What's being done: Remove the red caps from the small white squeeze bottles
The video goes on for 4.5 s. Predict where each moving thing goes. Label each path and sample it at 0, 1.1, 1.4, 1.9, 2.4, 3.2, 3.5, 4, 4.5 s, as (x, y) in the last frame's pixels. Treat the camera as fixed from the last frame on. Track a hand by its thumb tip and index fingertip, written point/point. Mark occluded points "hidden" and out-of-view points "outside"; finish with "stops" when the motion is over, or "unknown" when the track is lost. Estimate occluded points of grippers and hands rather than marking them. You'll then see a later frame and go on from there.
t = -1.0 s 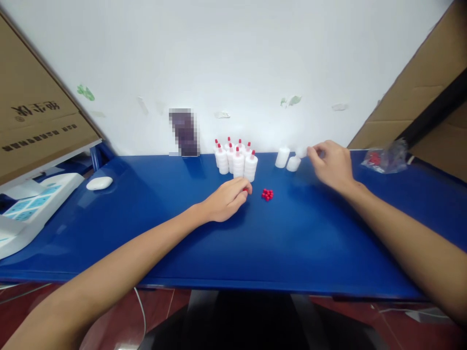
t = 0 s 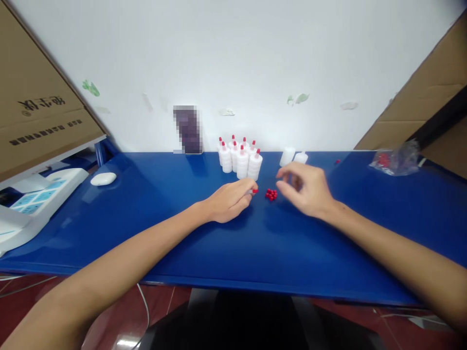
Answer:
white nozzle lid: hidden (247, 200) (247, 199) (247, 198) (248, 192) (250, 195) (253, 197) (304, 150) (305, 149)
small red cap: (255, 191) hidden hidden (277, 189) hidden hidden hidden hidden hidden
left hand: (253, 195)/(255, 198) (258, 204)/(255, 203) (258, 202)/(254, 202) (258, 202)/(254, 202) (249, 197)/(255, 195) (265, 201)/(255, 191) (266, 199)/(257, 189) (259, 190)/(261, 162) (254, 189)/(261, 162)
right hand: (278, 183)/(278, 181) (277, 181)/(285, 188) (275, 185)/(283, 188) (283, 189)/(280, 190) (288, 182)/(283, 183) (262, 201)/(261, 199) (260, 202)/(262, 204) (313, 150)/(311, 153) (313, 147)/(312, 149)

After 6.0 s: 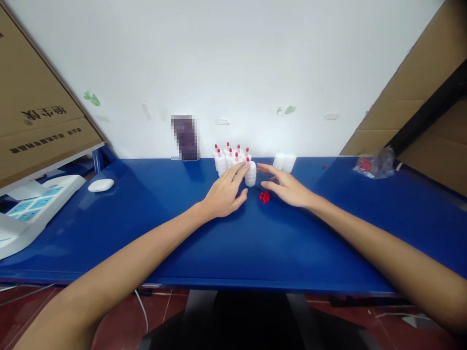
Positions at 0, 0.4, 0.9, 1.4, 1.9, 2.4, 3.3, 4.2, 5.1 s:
white bottle-shaped stack of nozzle lids: (250, 175) (240, 181) (243, 188) (246, 201) (241, 188) (245, 187) (244, 192) (249, 187) (251, 185)
white nozzle lid: hidden hidden (246, 188) (248, 200) (243, 189) (248, 188) (251, 191) (254, 186) (257, 183)
small red cap: (248, 159) (243, 166) (255, 184) (259, 199) hidden hidden hidden hidden hidden
left hand: (246, 190)/(252, 166) (247, 189)/(248, 176) (246, 201)/(253, 201) (251, 214)/(253, 211) (246, 200)/(248, 198) (247, 199)/(251, 196) (256, 202)/(258, 194) (256, 196)/(260, 187) (257, 194)/(263, 173)
right hand: (260, 183)/(253, 165) (256, 196)/(244, 184) (267, 189)/(259, 179) (259, 200)/(262, 206) (271, 188)/(280, 195) (267, 180)/(277, 189) (274, 196)/(276, 195) (275, 195)/(281, 194) (280, 190)/(262, 185)

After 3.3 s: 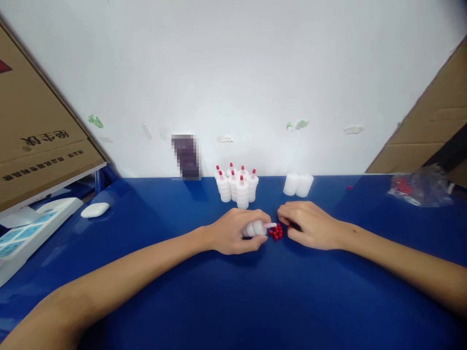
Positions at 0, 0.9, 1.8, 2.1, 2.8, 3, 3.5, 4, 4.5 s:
white bottle-shaped stack of nozzle lids: (250, 229) (254, 221) (257, 218) (254, 216) (253, 220) (252, 220) (261, 232) (263, 233) (251, 216)
white nozzle lid: (259, 227) (262, 219) (265, 215) (274, 205) (289, 197) stops
white nozzle lid: hidden hidden hidden (256, 215) (255, 219) (254, 219) (265, 232) (265, 233) (255, 215)
small red cap: hidden hidden hidden (267, 212) (267, 216) (266, 217) (283, 236) (283, 236) hidden
left hand: (266, 240)/(269, 228) (266, 230)/(270, 217) (268, 227)/(274, 199) (267, 224)/(271, 192) (265, 226)/(267, 214) (264, 226)/(260, 219) (274, 239)/(277, 227) (269, 236)/(275, 231) (256, 219)/(269, 214)
right hand: (289, 228)/(292, 227) (290, 226)/(298, 227) (296, 224)/(273, 217) (297, 209)/(278, 198) (292, 214)/(291, 210) (284, 231)/(280, 225) (279, 237)/(289, 246) (278, 239)/(289, 248) (292, 208)/(306, 224)

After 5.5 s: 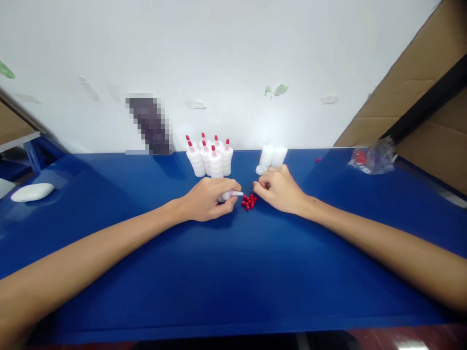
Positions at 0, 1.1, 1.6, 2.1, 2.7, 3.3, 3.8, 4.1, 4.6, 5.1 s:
white bottle-shaped stack of nozzle lids: (223, 196) (224, 198) (224, 197) (227, 194) (226, 194) (226, 194) (225, 195) (225, 194) (222, 205) (224, 211)
white nozzle lid: (227, 195) (227, 196) (227, 195) (232, 192) (233, 191) (262, 158) (262, 166) (256, 168) stops
small red cap: hidden hidden hidden hidden hidden (234, 190) (234, 191) (234, 191) (238, 204) (242, 212)
left hand: (235, 200)/(238, 197) (236, 200)/(238, 198) (237, 200)/(238, 198) (240, 199)/(244, 189) (242, 203)/(249, 176) (238, 196)/(243, 195) (238, 195)/(243, 195) (236, 196)/(234, 196) (236, 208)/(235, 206) (235, 213)/(231, 213)
right hand: (255, 184)/(270, 195) (258, 190)/(265, 193) (256, 191)/(259, 199) (260, 199)/(265, 208) (259, 204)/(236, 192) (272, 171)/(263, 154) (269, 171)/(261, 162) (266, 174)/(253, 160) (244, 204)/(240, 196) (238, 213)/(244, 213)

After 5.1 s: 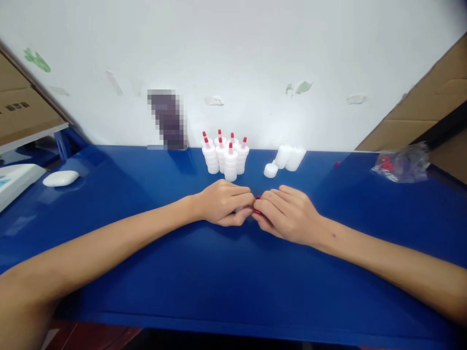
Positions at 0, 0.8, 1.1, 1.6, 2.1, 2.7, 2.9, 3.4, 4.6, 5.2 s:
white bottle-shaped stack of nozzle lids: (238, 210) (239, 196) (239, 193) (239, 191) (241, 194) stops
small red cap: (257, 212) hidden hidden hidden hidden hidden hidden hidden (271, 186) hidden
left hand: (250, 212)/(245, 212) (249, 196)/(248, 199) (249, 192)/(246, 199) (250, 191)/(247, 197) (252, 192)/(248, 199) stops
right hand: (253, 213)/(259, 213) (277, 187)/(283, 195) (276, 194)/(282, 197) (279, 198)/(275, 198) (279, 188)/(271, 192) (275, 187)/(267, 190) (274, 188)/(267, 192) (275, 185)/(264, 186) (272, 190)/(260, 186) (277, 187)/(265, 185)

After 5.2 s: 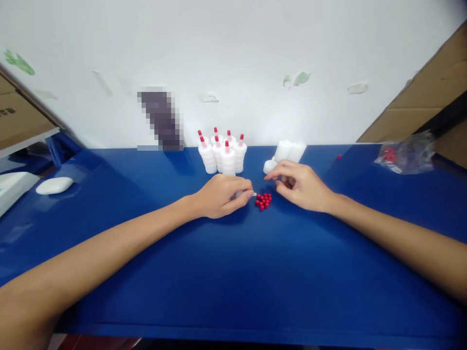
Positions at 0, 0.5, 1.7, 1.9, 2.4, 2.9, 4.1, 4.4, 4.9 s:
left hand: (252, 194)/(247, 201) (253, 196)/(248, 202) (252, 194)/(245, 200) (252, 193)/(244, 200) (251, 191)/(245, 199) (252, 191)/(247, 199) (252, 191)/(246, 199) (252, 190)/(246, 197) (246, 203)/(250, 198)
right hand: (277, 184)/(265, 182) (286, 177)/(288, 172) (279, 189)/(277, 189) (278, 187)/(283, 196) (271, 189)/(286, 200) (273, 192)/(280, 195) (281, 200)/(281, 199) (280, 201)/(274, 201) (282, 199)/(281, 207)

